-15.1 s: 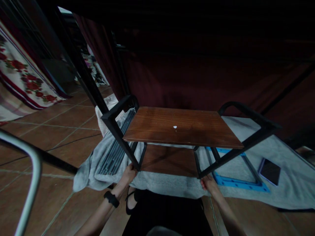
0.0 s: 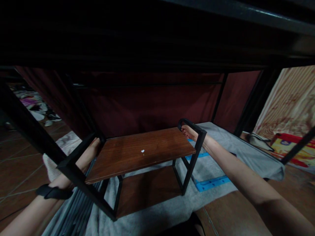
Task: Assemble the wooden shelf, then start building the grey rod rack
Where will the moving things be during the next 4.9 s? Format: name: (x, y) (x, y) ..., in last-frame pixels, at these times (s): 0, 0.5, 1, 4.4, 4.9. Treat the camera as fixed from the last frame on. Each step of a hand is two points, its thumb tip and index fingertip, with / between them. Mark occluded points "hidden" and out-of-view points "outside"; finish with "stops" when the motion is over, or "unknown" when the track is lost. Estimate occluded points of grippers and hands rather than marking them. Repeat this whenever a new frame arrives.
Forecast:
right hand: (177, 127)/(183, 129) (181, 130)/(184, 134) (201, 142)/(206, 152) (198, 145)/(202, 156) (197, 147)/(202, 154)

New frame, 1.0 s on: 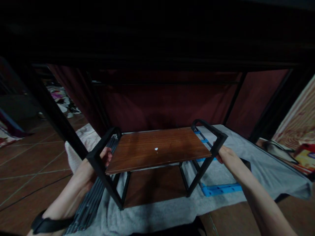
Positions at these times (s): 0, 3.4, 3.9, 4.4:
right hand: (212, 145)/(216, 156) (209, 148)/(213, 159) (207, 150)/(213, 158) (207, 150)/(213, 158)

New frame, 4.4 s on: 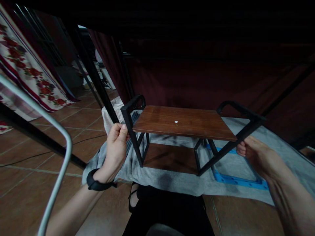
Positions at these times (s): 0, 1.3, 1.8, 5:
right hand: (239, 135)/(243, 145) (241, 133)/(237, 142) (241, 135)/(240, 144) (242, 130)/(236, 137)

